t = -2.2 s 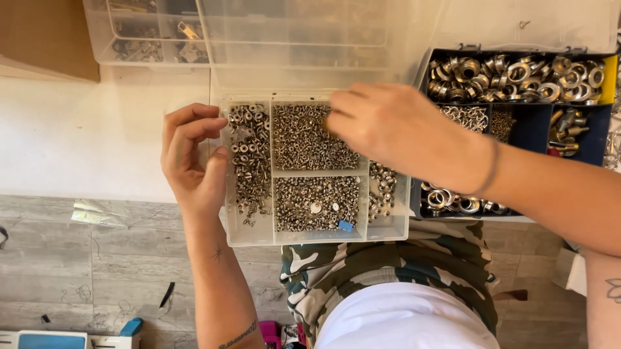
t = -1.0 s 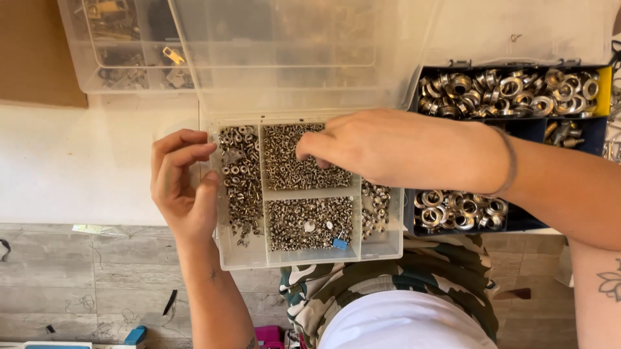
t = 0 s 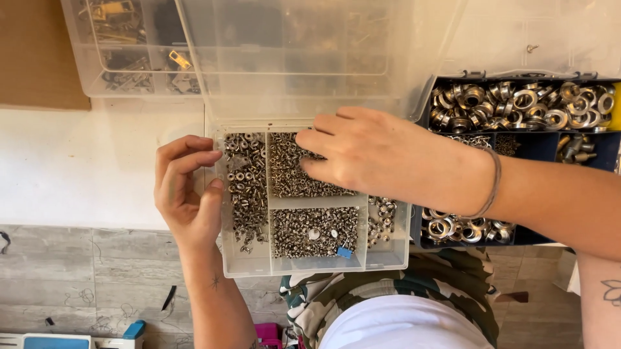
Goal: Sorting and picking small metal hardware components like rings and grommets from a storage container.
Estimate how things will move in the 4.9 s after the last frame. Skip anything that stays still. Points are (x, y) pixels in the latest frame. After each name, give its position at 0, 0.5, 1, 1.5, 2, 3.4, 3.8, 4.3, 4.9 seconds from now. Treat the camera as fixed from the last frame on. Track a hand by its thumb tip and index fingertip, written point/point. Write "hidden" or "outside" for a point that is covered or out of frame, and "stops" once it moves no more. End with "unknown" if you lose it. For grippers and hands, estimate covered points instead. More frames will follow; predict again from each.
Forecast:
left hand: (216, 180)/(217, 159) (214, 179)/(215, 158) (218, 178)/(218, 153) (196, 176)/(214, 160) (195, 183)/(210, 163) (164, 176)/(173, 158) (165, 177)/(177, 161) (156, 175)/(164, 159) (202, 176)/(199, 155)
right hand: (340, 151)/(329, 163) (328, 165)/(295, 174) (289, 174)/(294, 181) (243, 174)/(233, 168) (254, 157)/(256, 168) (264, 234)/(247, 215) (243, 229)/(253, 247) (232, 133)/(238, 137) (247, 134)/(257, 127)

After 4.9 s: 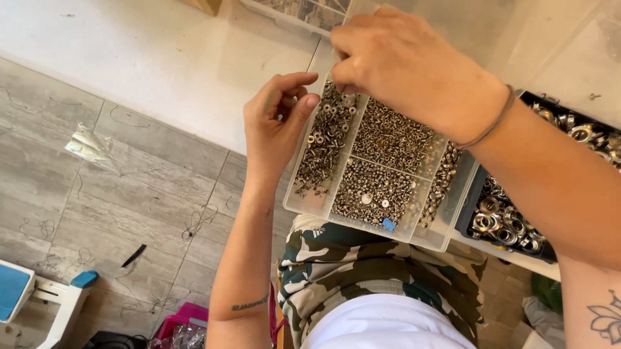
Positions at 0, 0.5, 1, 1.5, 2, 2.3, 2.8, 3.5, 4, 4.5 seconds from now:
white plastic snap stud: (366, 199) (366, 199) (366, 199) (366, 199) (366, 199) (366, 199) (388, 197) (430, 193) (508, 231) (524, 244)
small clear plastic scrap: hidden hidden hidden hidden (302, 99) (299, 81) (272, 58) (230, 21) stops
left hand: (317, 96)/(314, 81) (327, 102)/(315, 77) (323, 98)/(315, 83) (311, 91)/(310, 78) (327, 100)/(320, 88) (307, 84)/(311, 87) (305, 80)/(308, 81) (306, 80)/(310, 77) (355, 106)/(356, 90) (400, 193)/(409, 179)
right hand: (348, 84)/(365, 78) (349, 88)/(354, 83) (337, 101)/(354, 103) (335, 92)/(353, 95) (320, 99)/(324, 93) (354, 133)/(364, 122) (376, 190)/(381, 203) (435, 192)/(423, 198) (518, 244)/(519, 226) (532, 255)/(528, 240)

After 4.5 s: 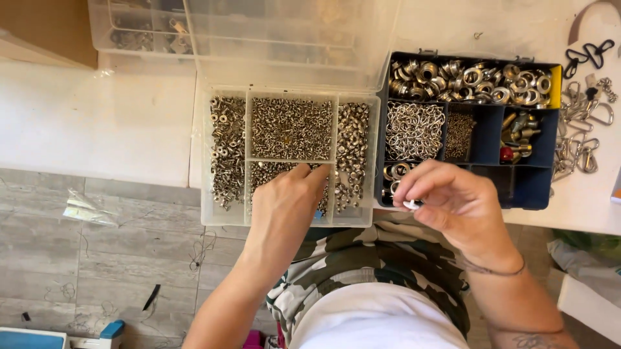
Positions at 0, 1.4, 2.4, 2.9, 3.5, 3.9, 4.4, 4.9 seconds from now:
white plastic snap stud: (411, 205) (293, 175) (325, 192) (352, 189) (471, 202) (522, 204) (532, 211) (527, 213)
white plastic snap socket: hidden hidden (306, 187) (348, 187) (468, 197) hidden hidden hidden
left hand: (319, 182)/(324, 166) (274, 193)/(283, 185) (307, 189)/(302, 187) (347, 186)/(349, 187) (460, 203)/(457, 212) (521, 214)/(513, 222) (533, 225)/(528, 226) (526, 225)/(526, 226)
right hand: (416, 214)/(412, 200) (299, 188)/(303, 195) (326, 198)/(322, 186) (352, 187)/(349, 182) (475, 205)/(475, 199) (524, 206)/(529, 198) (536, 213)/(535, 204) (531, 212)/(531, 205)

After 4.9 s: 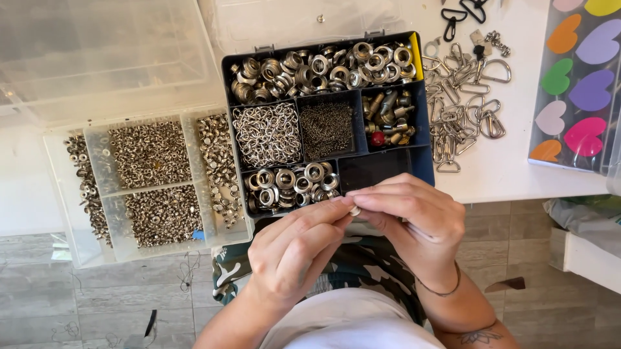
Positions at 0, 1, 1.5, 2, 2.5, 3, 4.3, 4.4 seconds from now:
white plastic snap stud: (355, 210) (360, 198) (361, 191) (365, 193) (347, 197) (350, 201) (354, 209) (356, 209)
white plastic snap socket: hidden (350, 197) (357, 191) (345, 189) (341, 186) (350, 194) hidden hidden
left hand: (348, 225)/(338, 229) (349, 207)/(337, 189) (356, 196)/(360, 182) (343, 194)/(344, 185) (341, 189)/(340, 180) (342, 204)/(346, 190) stops
right hand: (358, 209)/(357, 201) (362, 199)/(365, 192) (361, 189)/(365, 186) (349, 199)/(352, 182) (345, 190)/(349, 196) (359, 205)/(361, 201) (355, 203)/(363, 198) (353, 203)/(364, 202)

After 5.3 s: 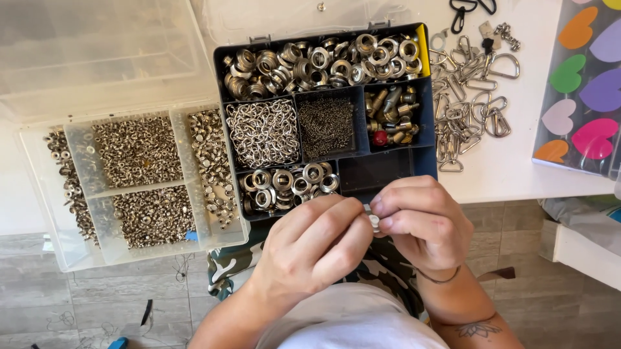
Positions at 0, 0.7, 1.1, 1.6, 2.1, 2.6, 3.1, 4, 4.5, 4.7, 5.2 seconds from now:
white plastic snap stud: (374, 223) (368, 214) (361, 205) (351, 218) (349, 215) (347, 213) (346, 209) (351, 208) (351, 206) (354, 200) (362, 206)
white plastic snap socket: hidden (363, 208) (352, 202) (352, 196) (342, 191) (344, 201) (340, 197) (344, 198) (344, 199) (346, 197) (355, 202)
left hand: (357, 222)/(366, 221) (356, 215)/(353, 201) (355, 212)/(356, 194) (345, 200)/(351, 191) (337, 194)/(342, 188) (338, 207)/(340, 199) (333, 204)/(336, 197) (337, 200)/(344, 197) (338, 200)/(346, 196) (341, 200)/(347, 194) (354, 216)/(356, 211)
right hand: (385, 220)/(388, 222) (378, 213)/(381, 207) (364, 207)/(369, 192) (358, 223)/(358, 214) (348, 212)/(352, 202) (350, 218)/(355, 205) (346, 217)/(359, 210) (357, 212)/(357, 205) (359, 203)/(359, 201) (356, 199)/(356, 184) (359, 200)/(357, 195)

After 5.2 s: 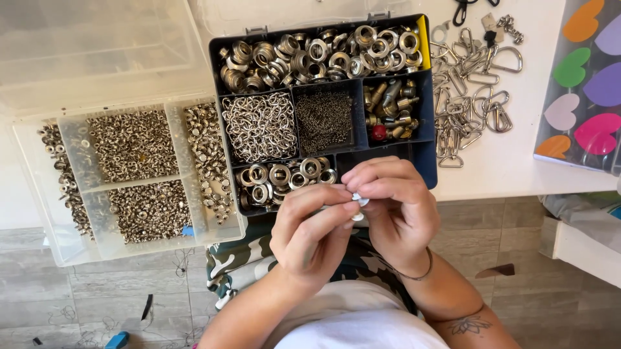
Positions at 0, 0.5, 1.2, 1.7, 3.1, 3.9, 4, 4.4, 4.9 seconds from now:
white plastic snap stud: (362, 201) (368, 198) (389, 174) (372, 170) hidden hidden hidden hidden hidden
white plastic snap socket: (355, 196) (363, 193) (377, 163) hidden hidden hidden hidden hidden hidden
left hand: (353, 210)/(355, 205) (361, 210)/(365, 204) (368, 161)/(375, 156) (356, 176)/(363, 164) (75, 221)/(86, 211) (74, 228)/(83, 210) (69, 229)/(78, 211) (62, 229)/(67, 211) (80, 229)/(62, 226)
right hand: (359, 194)/(357, 189) (374, 187)/(367, 188) (387, 167)/(385, 155) (372, 161)/(362, 156) (182, 228)/(188, 237) (172, 197)/(148, 198) (177, 198)/(162, 208) (145, 205)/(130, 208) (124, 225)/(120, 216)

